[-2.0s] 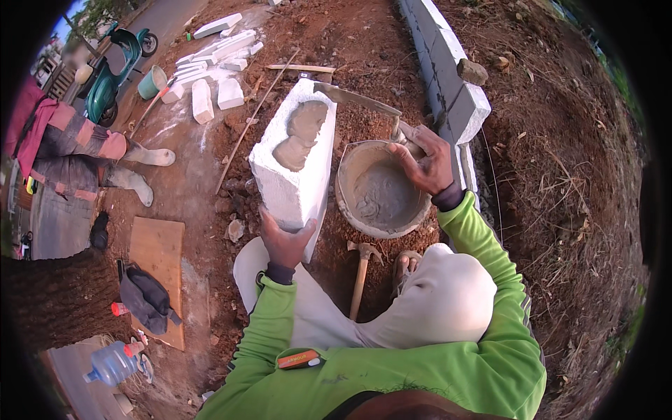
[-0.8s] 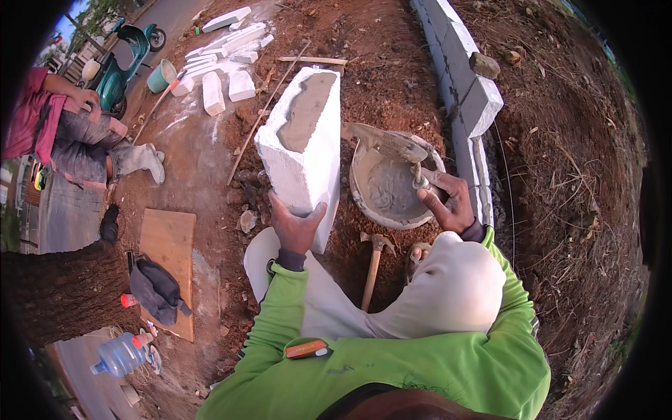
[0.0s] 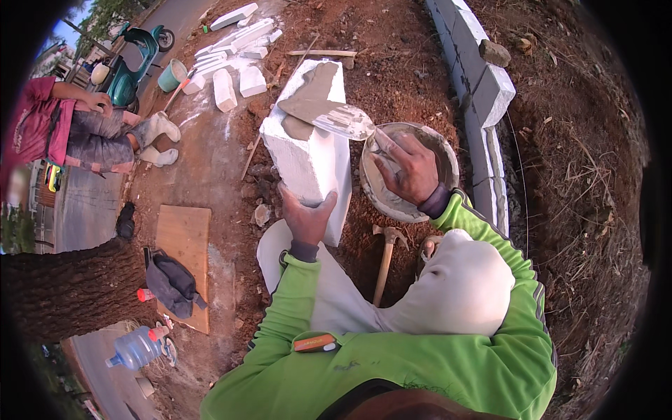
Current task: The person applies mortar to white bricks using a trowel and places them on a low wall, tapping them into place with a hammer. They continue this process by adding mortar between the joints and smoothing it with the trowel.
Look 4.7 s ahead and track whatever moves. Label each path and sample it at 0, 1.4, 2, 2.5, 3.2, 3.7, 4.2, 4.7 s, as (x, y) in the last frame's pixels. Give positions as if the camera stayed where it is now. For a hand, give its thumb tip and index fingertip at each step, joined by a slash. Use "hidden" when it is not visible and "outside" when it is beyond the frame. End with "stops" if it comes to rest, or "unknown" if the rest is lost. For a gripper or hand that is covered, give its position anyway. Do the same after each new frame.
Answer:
large white brick: (309, 149) (416, 51) (615, 201) (534, 201) (513, 188) (510, 187) (511, 180) (508, 181)
trowel with wooden handle: (368, 131) hidden (432, 186) stops
left hand: (334, 192)/(295, 179) (311, 71)/(321, 80) (465, 74)/(455, 43) (332, 131)/(330, 123) (314, 165)/(313, 161) (312, 167)/(311, 163) (320, 170)/(321, 165) (330, 173)/(329, 168)
right hand: (378, 159)/(377, 131) (492, 151)/(469, 76) (642, 187)/(642, 178) (540, 190)/(558, 190) (512, 165)/(536, 168) (510, 163)/(533, 166) stops

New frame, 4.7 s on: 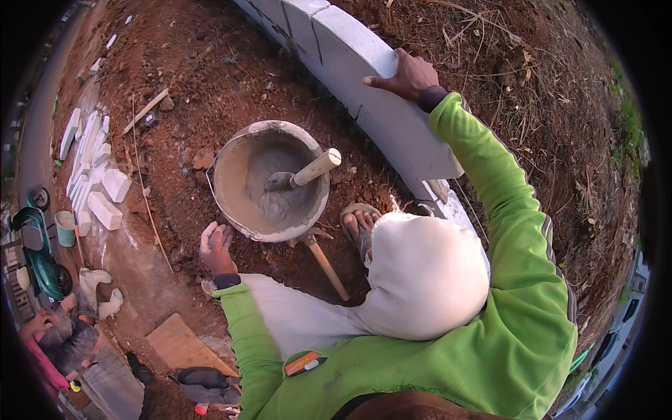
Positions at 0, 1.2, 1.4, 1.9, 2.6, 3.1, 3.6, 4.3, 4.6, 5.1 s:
large white brick: (383, 100) (402, 121) (402, 117) (388, 99) (387, 98) (386, 97) (388, 100) (388, 100) (396, 105) (397, 112)
claw hammer with wooden handle: (322, 260) (322, 260) (322, 260) (322, 260) (322, 260) (309, 252) (267, 282) (538, 169) (503, 211) (487, 193)
left hand: (216, 229)/(214, 223) (217, 225)/(216, 216) (216, 224)/(214, 215) (199, 225)/(194, 218) (258, 251)/(259, 247) (315, 249)/(312, 252) (235, 269)/(240, 273) (415, 90)/(387, 94) (421, 89)/(412, 92) (419, 89)/(407, 93)
right hand: (367, 84)/(400, 58) (369, 83)/(401, 61) (369, 81)/(400, 59) (389, 79)/(396, 55) (398, 82)/(402, 60) (398, 81)/(400, 56) (418, 76)/(428, 52) (536, 196)/(541, 187) (519, 221)/(522, 205) (500, 190)/(499, 182)

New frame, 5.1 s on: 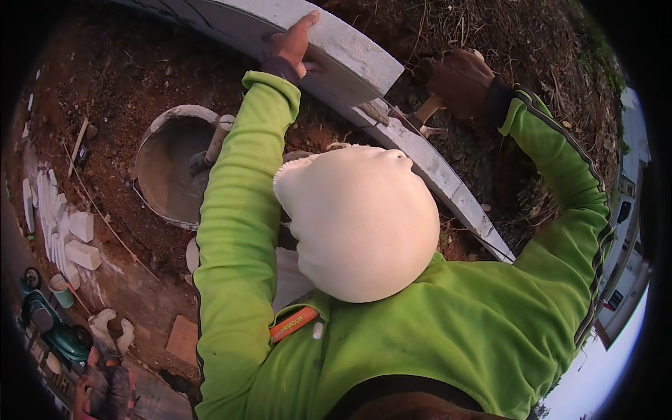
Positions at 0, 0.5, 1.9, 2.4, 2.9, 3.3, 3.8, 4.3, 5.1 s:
large white brick: (304, 44) (304, 38) (299, 36) (299, 37) (292, 33) (291, 25) stops
claw hammer with wooden handle: (430, 106) (420, 99) (422, 81) (445, 78) (417, 89) (418, 87) outside outside outside
left hand: (316, 14)/(310, 21) (317, 14)/(306, 24) (311, 19)/(273, 26) (314, 18)/(268, 27) (312, 17)/(273, 24) (319, 19)/(272, 26) (316, 20)/(287, 28) (319, 18)/(270, 38) (315, 22)/(285, 33)
right hand: (446, 99)/(442, 91) (445, 101)/(446, 92) (437, 109)/(441, 111) (434, 109)/(439, 109) (425, 112)/(433, 115) (427, 107)/(433, 108) outside outside outside

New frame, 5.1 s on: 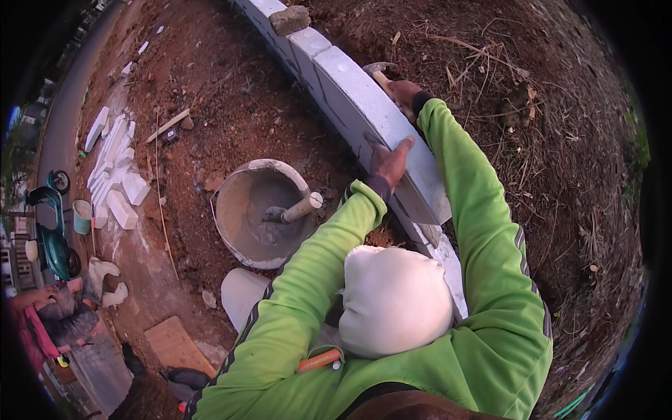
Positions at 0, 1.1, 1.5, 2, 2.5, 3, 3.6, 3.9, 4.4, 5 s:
large white brick: (384, 128) (383, 129) (385, 133) (387, 143) (385, 141) (384, 140) (387, 138) (392, 136) (390, 130) (387, 134)
claw hammer with wooden handle: (384, 82) (381, 83) (453, 86) (445, 285) (430, 261) (428, 260) (439, 261) (439, 259) (442, 257) (453, 279)
right hand: (384, 84)/(385, 95) (385, 87)/(386, 100) (459, 102)/(449, 113) (437, 292)/(436, 299) (422, 255)/(421, 255) (424, 256)/(421, 258) (433, 261)/(431, 262) (434, 261)/(430, 260) (439, 259)/(436, 261) (454, 314)/(458, 298)

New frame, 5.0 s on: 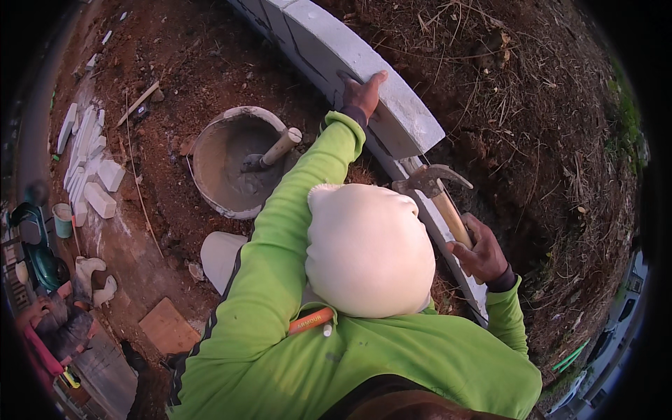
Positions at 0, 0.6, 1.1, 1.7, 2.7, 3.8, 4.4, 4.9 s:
large white brick: (365, 76) (375, 83) (377, 91) (374, 86) (369, 84) (361, 76) (354, 64) (357, 74)
claw hammer with wooden handle: (446, 208) (413, 60) hidden hidden (448, 139) (347, 14) (378, 35) (240, 181)
left hand: (382, 73)/(356, 78) (383, 80)/(358, 45) (370, 78)/(407, 75) (362, 82)/(403, 75) (361, 79)/(404, 75) (366, 61)/(347, 62) (329, 53)/(336, 59) (206, 157)/(215, 140)
right hand: (452, 243)/(454, 229) (422, 71)/(420, 71) (393, 79)/(385, 73) (398, 77)/(393, 76) (458, 161)/(463, 145) (364, 38)/(355, 16) (348, 60)/(349, 48) (299, 159)/(302, 163)

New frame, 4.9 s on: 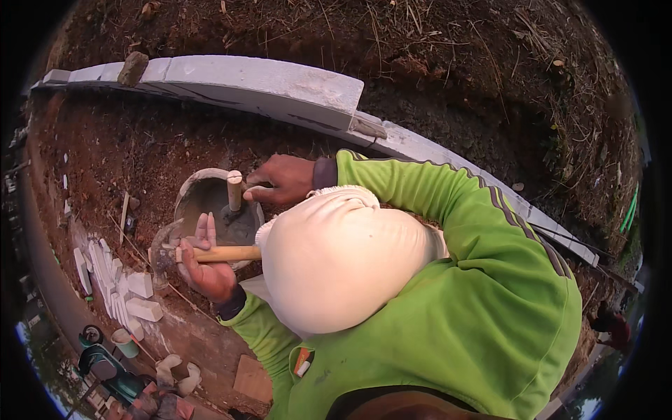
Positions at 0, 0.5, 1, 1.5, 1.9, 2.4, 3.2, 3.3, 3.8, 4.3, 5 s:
trowel with wooden handle: (234, 203) (219, 219) (226, 204) (238, 187) (298, 180) (211, 201) (202, 210) (202, 204) (175, 266) (183, 251) (210, 211)
claw hammer with wooden handle: (205, 254) (247, 289) (267, 266) (273, 269) stops
left hand: (182, 245)/(181, 227) (229, 279)/(232, 279) (251, 256)/(258, 255) (216, 258)/(222, 249) (215, 251)/(220, 245) (213, 260)/(218, 260) (237, 252)/(259, 229) (241, 244)/(260, 219) (224, 279)/(230, 252) (232, 282)/(236, 255) (264, 242)/(268, 225)
right hand: (249, 198)/(259, 197) (225, 212)/(220, 204) (237, 204)/(230, 196) (273, 173)/(253, 168) (323, 175)/(308, 160) (233, 193)/(236, 207) (227, 189)/(223, 201) (227, 188)/(220, 195) (222, 184)/(221, 179) (244, 220)/(206, 214) (226, 232)/(234, 221)

